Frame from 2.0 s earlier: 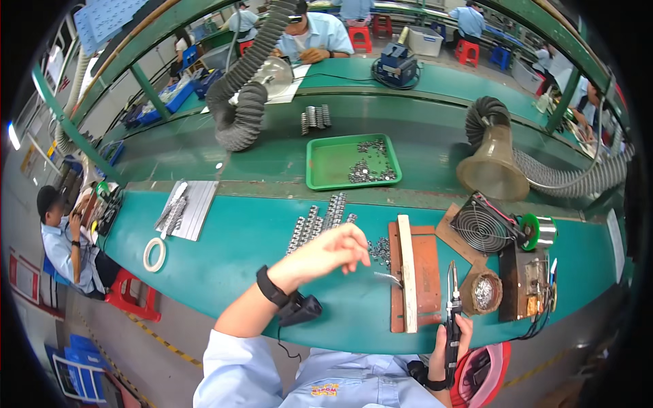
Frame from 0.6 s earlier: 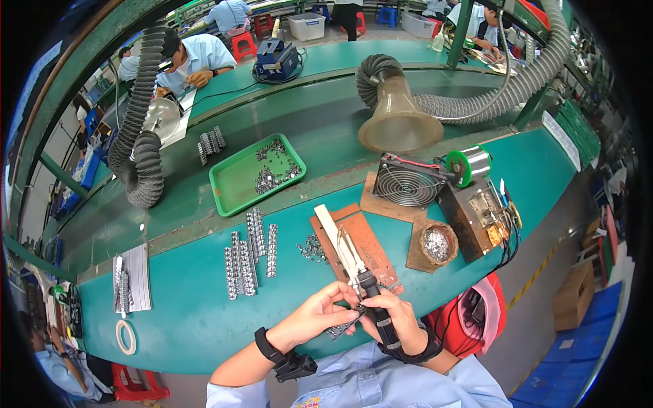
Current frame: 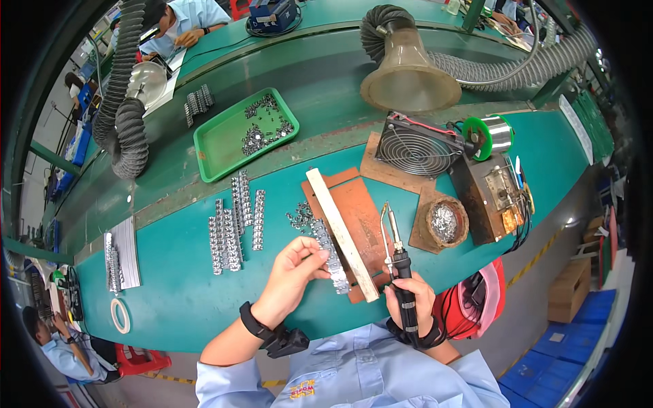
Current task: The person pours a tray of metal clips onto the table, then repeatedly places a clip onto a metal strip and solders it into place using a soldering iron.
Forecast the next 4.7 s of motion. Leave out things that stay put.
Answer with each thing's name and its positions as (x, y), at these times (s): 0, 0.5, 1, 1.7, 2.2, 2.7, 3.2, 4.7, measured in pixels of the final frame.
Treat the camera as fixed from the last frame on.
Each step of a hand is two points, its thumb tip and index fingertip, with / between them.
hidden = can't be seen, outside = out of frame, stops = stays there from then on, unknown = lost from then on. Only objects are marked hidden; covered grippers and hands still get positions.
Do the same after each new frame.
black soldering iron: (403, 271) (402, 274) (400, 273) (398, 273) (398, 273) (407, 270) (408, 265) (417, 267)
metal strip: (330, 256) (344, 262) stops
left hand: (324, 253)/(321, 250) (338, 262)/(333, 259) (339, 261)/(334, 260) (340, 261)/(334, 259) (343, 280)/(335, 241) (362, 310)/(345, 263) (353, 392)/(371, 361) outside
right hand: (385, 289)/(398, 278) (387, 291)/(398, 284) (387, 291)/(398, 283) (386, 292)/(395, 282) (387, 291)/(399, 283) (393, 288)/(404, 280) (396, 284)/(406, 277) (402, 284)/(413, 273)

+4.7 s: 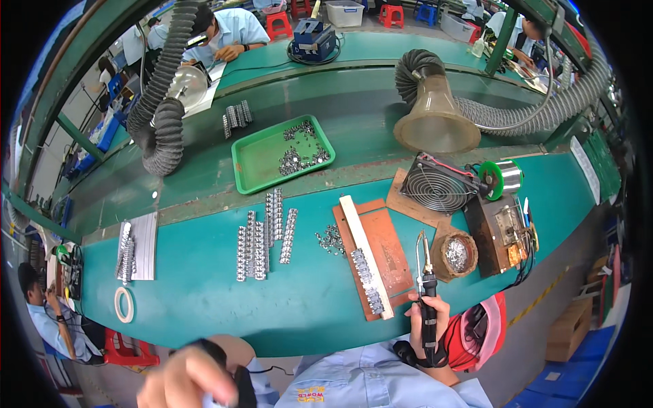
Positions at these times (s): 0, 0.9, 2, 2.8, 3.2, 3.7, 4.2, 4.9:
green plastic tray: (283, 154) (257, 154) (269, 219) (288, 229) (272, 223) (288, 171) (298, 123) (308, 131)
pile of small metal clips: (302, 153) (283, 161) (303, 200) (320, 228) stops
left hand: outside (212, 179)/(204, 180) (265, 288)/(252, 271) (272, 299)/(268, 296) (245, 288)/(241, 284) (231, 227)/(226, 219) (261, 147)/(255, 149) (307, 173)/(309, 168)

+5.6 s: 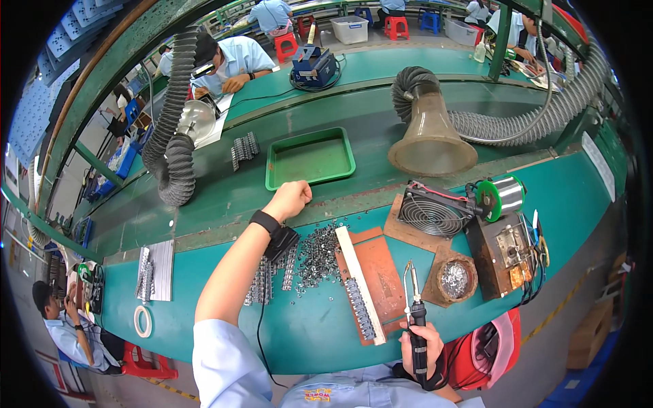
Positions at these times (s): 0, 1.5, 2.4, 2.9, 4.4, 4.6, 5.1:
black soldering iron: (417, 320) (459, 337) hidden (537, 313) (425, 311) (412, 296) (411, 295)
left hand: (306, 197)/(307, 195) outside (313, 385)/(311, 384) (305, 378)/(302, 376) (330, 289)/(328, 284) (339, 297)/(341, 293) (337, 293)/(343, 289)
right hand: (406, 334)/(415, 327) (446, 340)/(457, 328) unknown

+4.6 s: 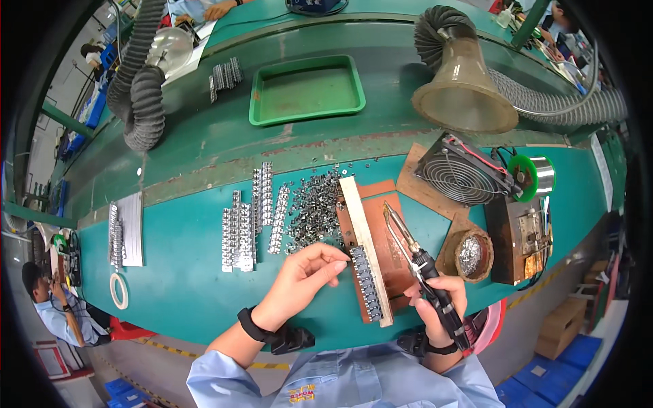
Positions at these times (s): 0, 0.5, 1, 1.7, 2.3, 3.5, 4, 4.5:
black soldering iron: (428, 273) (425, 270) (424, 273) (427, 271) (409, 299) (408, 298) (417, 295) (412, 297)
right hand: (414, 305)/(429, 283) (413, 302)/(426, 281) (413, 304)/(426, 282) (413, 306)/(429, 284) (407, 329)/(418, 296) (408, 326)/(416, 290) (415, 325)/(433, 294) (412, 325)/(430, 298)

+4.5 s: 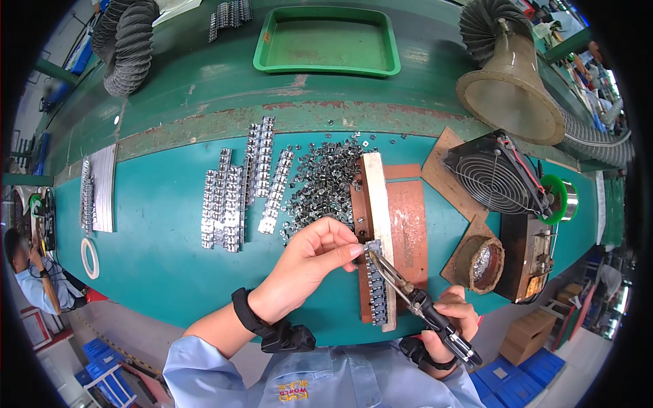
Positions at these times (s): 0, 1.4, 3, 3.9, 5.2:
black soldering iron: (420, 303) (443, 298) (443, 293) (400, 296) (401, 295)
small metal clip: hidden hidden (361, 304) (368, 328) (369, 330)
right hand: (415, 333)/(439, 307) (430, 326)/(457, 307) (414, 321)/(441, 308) (371, 334)/(394, 322) (380, 331)/(393, 316)

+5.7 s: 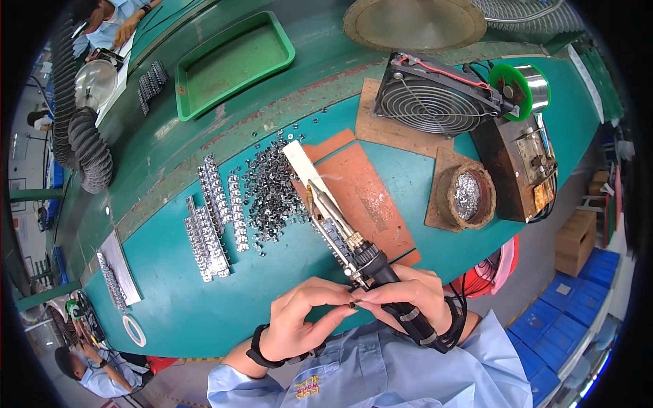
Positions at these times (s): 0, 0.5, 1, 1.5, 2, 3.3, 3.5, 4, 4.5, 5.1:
black soldering iron: (372, 262) (378, 261) (430, 257) (430, 263) (413, 278) (407, 277) (408, 277) (488, 266) (457, 260) (445, 251)
small metal clip: (353, 304) (357, 298) (323, 245) (326, 241) (330, 241) (330, 242) (331, 242) (331, 238) hidden hidden
left hand: (349, 308)/(340, 298) (351, 302)/(351, 296) (317, 247)/(320, 249) (323, 246)/(326, 249) (323, 244)/(325, 250) (324, 243)/(327, 249) (325, 242)/(328, 248) (323, 241)/(329, 246) (251, 253)/(249, 246) (284, 255)/(281, 246)
right hand: (370, 304)/(363, 288) (363, 299)/(373, 289) (409, 303)/(431, 270) (424, 305)/(439, 260) (413, 308)/(429, 272) (410, 306)/(425, 273) (409, 306)/(424, 274) (469, 290)/(494, 275) (447, 285)/(466, 263) (435, 275)/(454, 254)

